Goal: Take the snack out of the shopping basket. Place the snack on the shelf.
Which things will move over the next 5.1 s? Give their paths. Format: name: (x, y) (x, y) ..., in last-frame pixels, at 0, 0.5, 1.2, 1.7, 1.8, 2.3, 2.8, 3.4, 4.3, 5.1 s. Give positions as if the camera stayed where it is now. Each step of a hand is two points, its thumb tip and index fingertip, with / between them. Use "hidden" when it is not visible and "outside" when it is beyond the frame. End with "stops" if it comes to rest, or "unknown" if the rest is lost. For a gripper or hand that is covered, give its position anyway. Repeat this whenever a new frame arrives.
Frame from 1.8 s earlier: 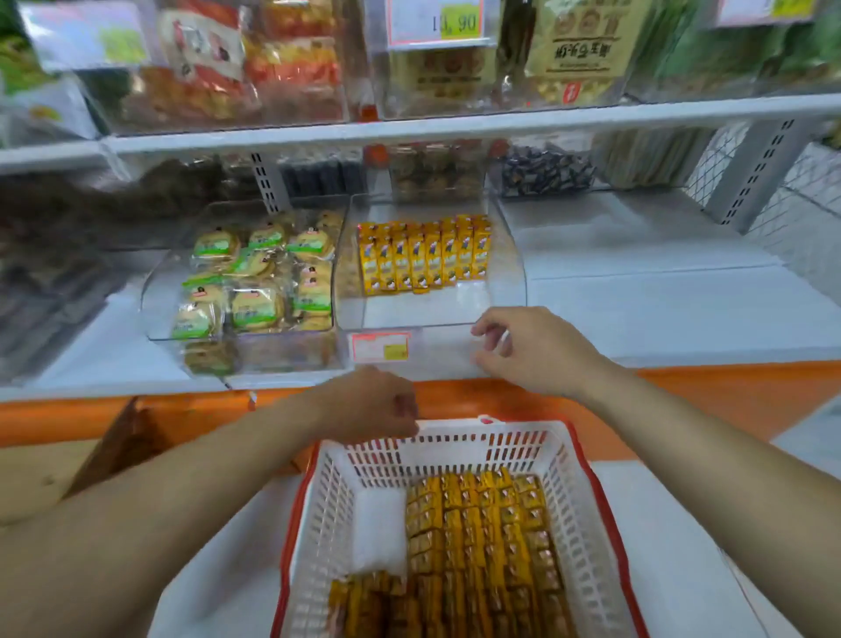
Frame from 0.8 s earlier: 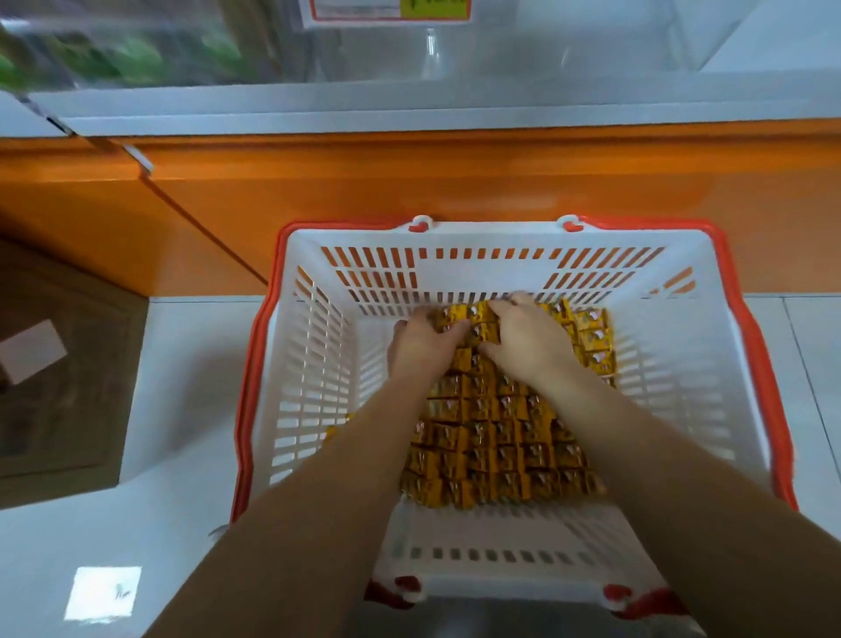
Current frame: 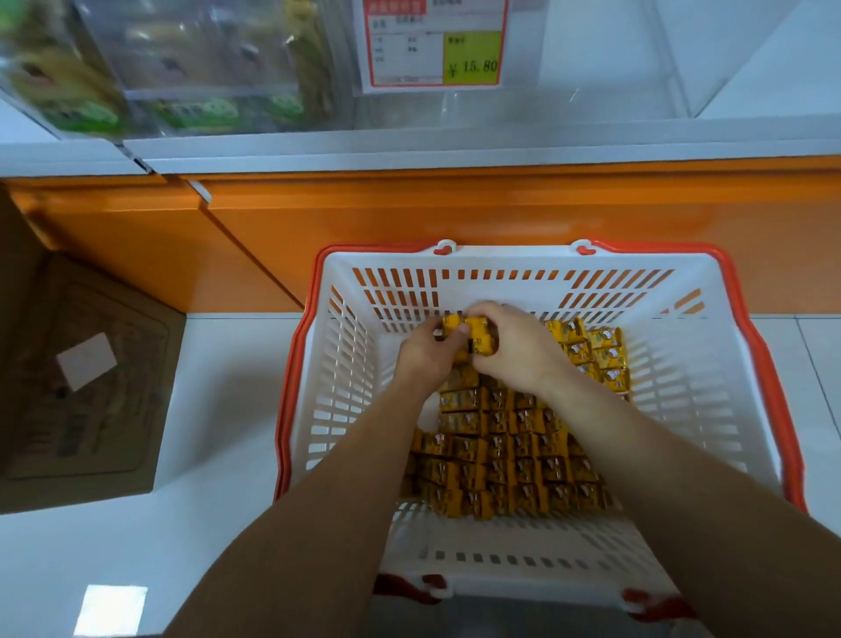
yellow snack packet: hidden (583, 278) outside (686, 100) outside hidden outside outside outside outside
yellow snack packet: hidden hidden hidden hidden (448, 107) outside hidden hidden hidden outside
yellow snack packet: (455, 330) (530, 280) hidden outside outside outside outside outside outside outside
left hand: (463, 320)/(442, 314) (550, 361)/(538, 287) unknown
right hand: (471, 359)/(465, 313) (565, 324)/(568, 233) outside unknown

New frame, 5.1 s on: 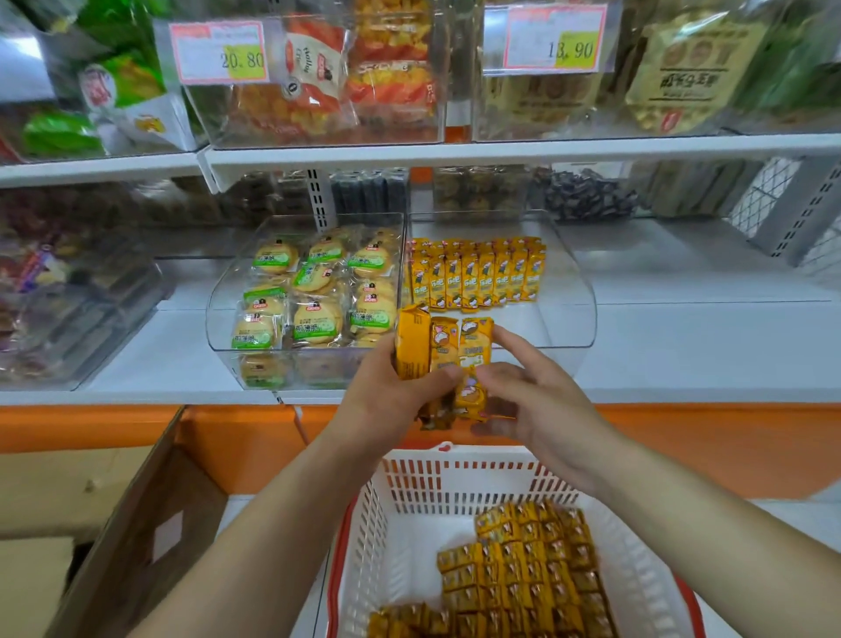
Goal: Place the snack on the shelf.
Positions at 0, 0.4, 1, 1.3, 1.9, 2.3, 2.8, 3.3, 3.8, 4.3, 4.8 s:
yellow snack packet: (473, 366) (487, 311) (439, 287) stops
yellow snack packet: (443, 362) (391, 340) (382, 328) (391, 332) (389, 336) (396, 337) (483, 366) (467, 373) (469, 279) (455, 287) (454, 286)
yellow snack packet: (413, 349) (359, 319) (352, 317) (363, 321) (362, 324) (364, 323) (445, 352) (406, 328) (377, 317) (386, 323) (439, 347)
left hand: (460, 366)/(447, 343) (394, 330)/(389, 325) (383, 318)/(375, 313) (393, 321)/(383, 314) (392, 323)/(383, 320) (397, 323)/(392, 318) (478, 360)/(477, 360) (438, 331)/(437, 331) (393, 317)/(389, 309) (398, 325)/(395, 320) (453, 360)/(448, 343)
right hand: (475, 374)/(477, 327) (479, 310)/(486, 286) (433, 287)/(430, 251) (426, 296)/(435, 260) (433, 299)/(436, 255) (427, 283)/(440, 253) (473, 337)/(475, 342) (454, 361)/(464, 345) (468, 285)/(476, 254) (460, 285)/(463, 257) (455, 319)/(453, 306)

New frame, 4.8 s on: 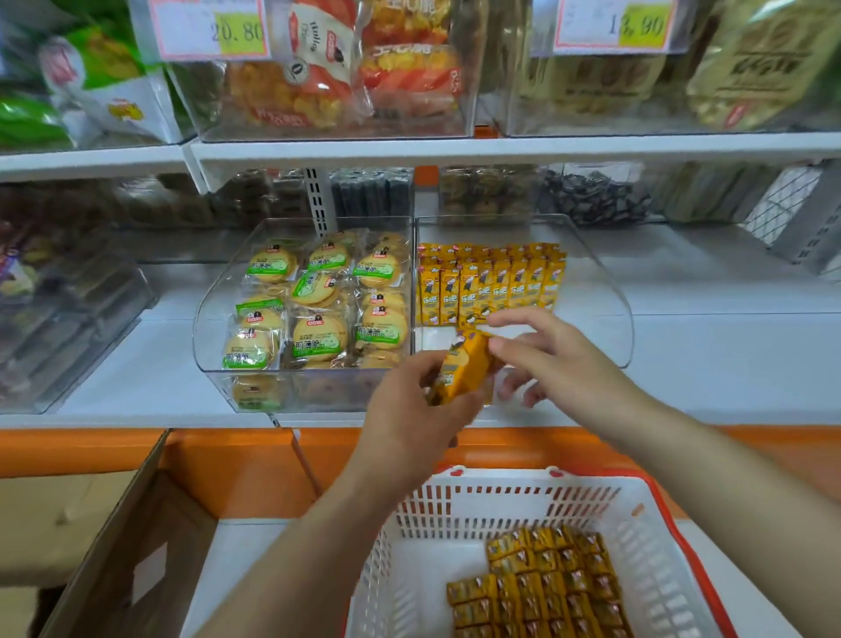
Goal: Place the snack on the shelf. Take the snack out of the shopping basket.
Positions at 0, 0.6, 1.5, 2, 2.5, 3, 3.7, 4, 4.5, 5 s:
yellow snack packet: (461, 370) (492, 400) (489, 297) (490, 312) (501, 343) stops
left hand: (481, 388)/(475, 368) (509, 390)/(477, 365) (453, 366)/(411, 327) (444, 355)/(402, 311) (483, 511)/(466, 492) (486, 599)/(459, 561) (480, 596)/(462, 575) (480, 595)/(462, 573) (482, 605)/(468, 577) (483, 591)/(472, 546)
right hand: (484, 341)/(479, 326) (517, 407)/(515, 411) (488, 285)/(490, 266) (495, 292)/(501, 267) (544, 505)/(544, 497) (512, 618)/(503, 561) (491, 618)/(481, 576) (485, 610)/(482, 582) (479, 598)/(483, 582) (477, 550)/(491, 554)

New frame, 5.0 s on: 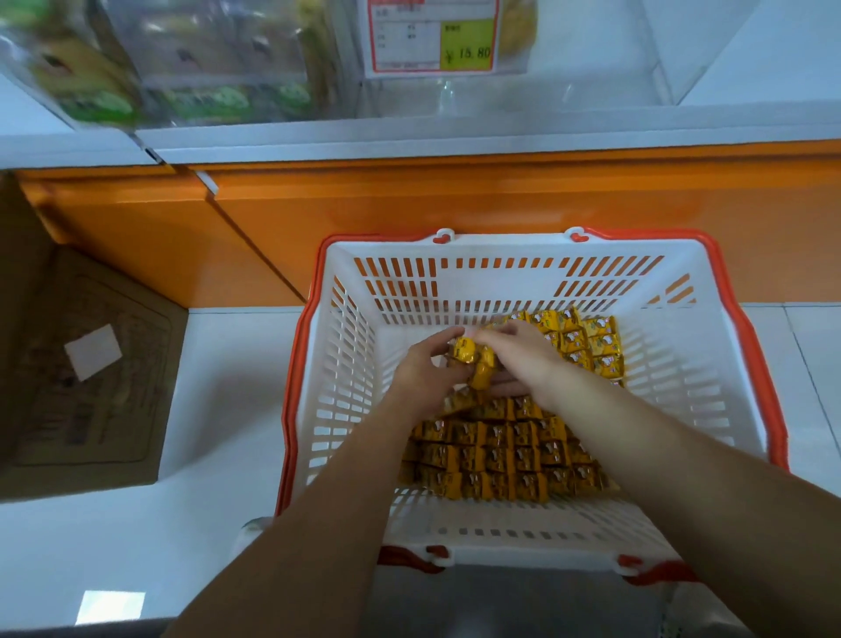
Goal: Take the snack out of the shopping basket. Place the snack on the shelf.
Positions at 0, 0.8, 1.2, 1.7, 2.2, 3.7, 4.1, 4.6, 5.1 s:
yellow snack packet: (484, 367) (569, 101) outside outside outside outside outside outside outside
yellow snack packet: (464, 351) (476, 82) outside outside outside outside outside outside outside
left hand: (469, 366)/(461, 326) (528, 111)/outside unknown
right hand: (465, 327)/(482, 333) (561, 211)/(543, 94) (669, 18)/outside outside outside outside outside outside outside

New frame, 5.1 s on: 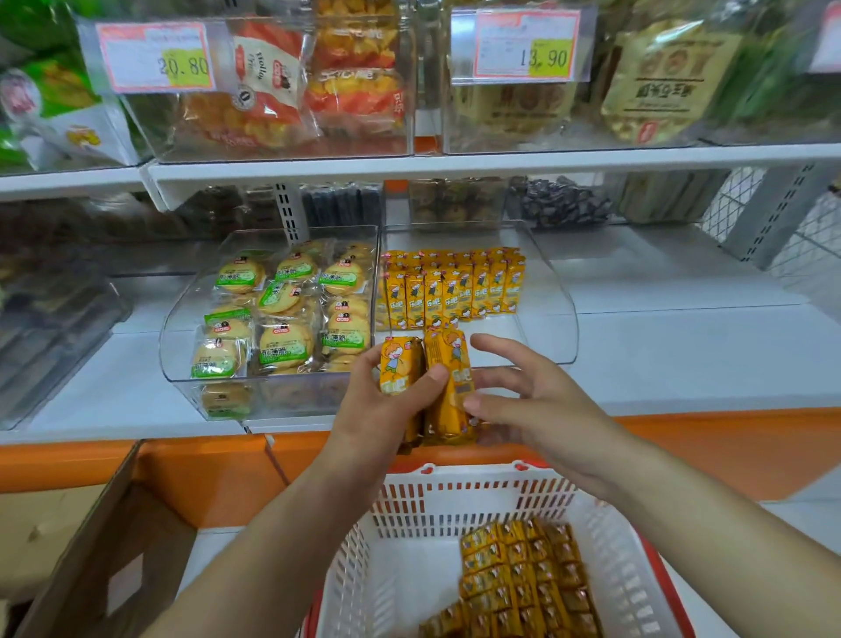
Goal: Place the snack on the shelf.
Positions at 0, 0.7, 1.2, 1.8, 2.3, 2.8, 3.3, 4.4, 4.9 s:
yellow snack packet: (449, 379) (486, 302) (468, 300) stops
yellow snack packet: hidden (401, 363) (388, 355) (412, 368) (484, 386) (497, 289) (489, 295) stops
yellow snack packet: (399, 376) (354, 353) (343, 346) (367, 359) (420, 383) (367, 360) (349, 347) (462, 393) (483, 350)
yellow snack packet: hidden (376, 359) (364, 346) (387, 355) (442, 380) (393, 354) (376, 343) (453, 439) (419, 376)
left hand: (449, 373)/(408, 345) (401, 363)/(360, 327) (386, 355)/(343, 318) (414, 367)/(378, 329) (469, 387)/(440, 352) (408, 356)/(389, 333) (389, 340)/(369, 322) (491, 414)/(465, 373) (458, 367)/(420, 336)
right hand: (455, 407)/(466, 336) (487, 308)/(500, 261) (478, 297)/(470, 271) (474, 319)/(474, 303) (478, 363)/(486, 331) (497, 286)/(502, 257) (489, 293)/(489, 265) (463, 365)/(468, 362) (511, 341)/(506, 311)

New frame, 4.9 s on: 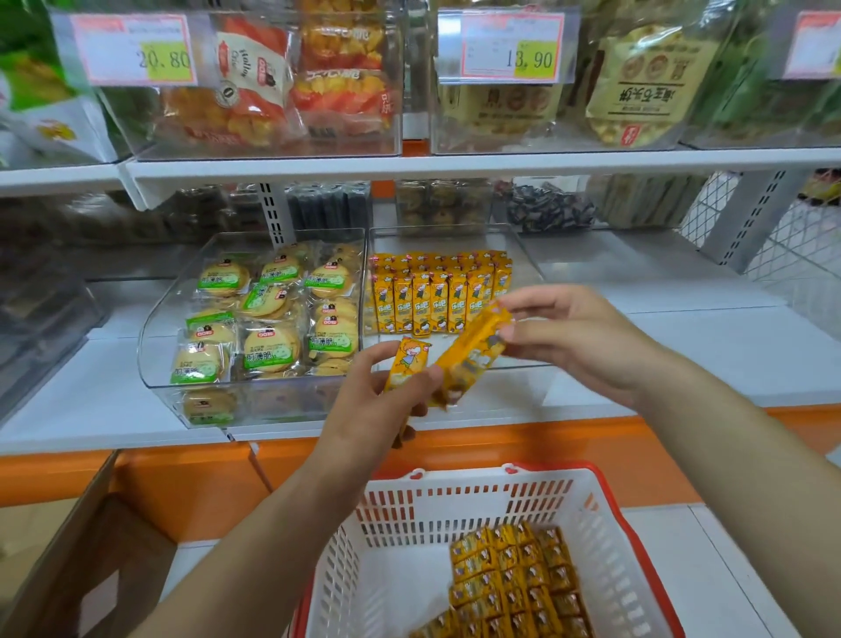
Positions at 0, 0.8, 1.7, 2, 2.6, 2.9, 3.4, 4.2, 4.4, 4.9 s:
yellow snack packet: (472, 350) (505, 296) stops
yellow snack packet: (407, 378) (398, 363) (471, 314) (480, 291) (486, 294) (490, 304) (487, 299) stops
left hand: (447, 367)/(408, 337) (413, 362)/(394, 324) (487, 315)/(466, 276) (499, 284)/(474, 257) (495, 293)/(492, 267) (497, 298)/(483, 277) (500, 296)/(486, 260) (496, 300)/(485, 264) (491, 299)/(477, 264) (478, 322)/(474, 254)
right hand: (500, 341)/(495, 311) (506, 283)/(499, 266) (521, 311)/(541, 275) (518, 353)/(548, 273) (514, 356)/(544, 274) (515, 356)/(547, 274) (517, 355)/(546, 273) (514, 257)/(506, 257) (508, 274)/(504, 277) (502, 314)/(528, 253)

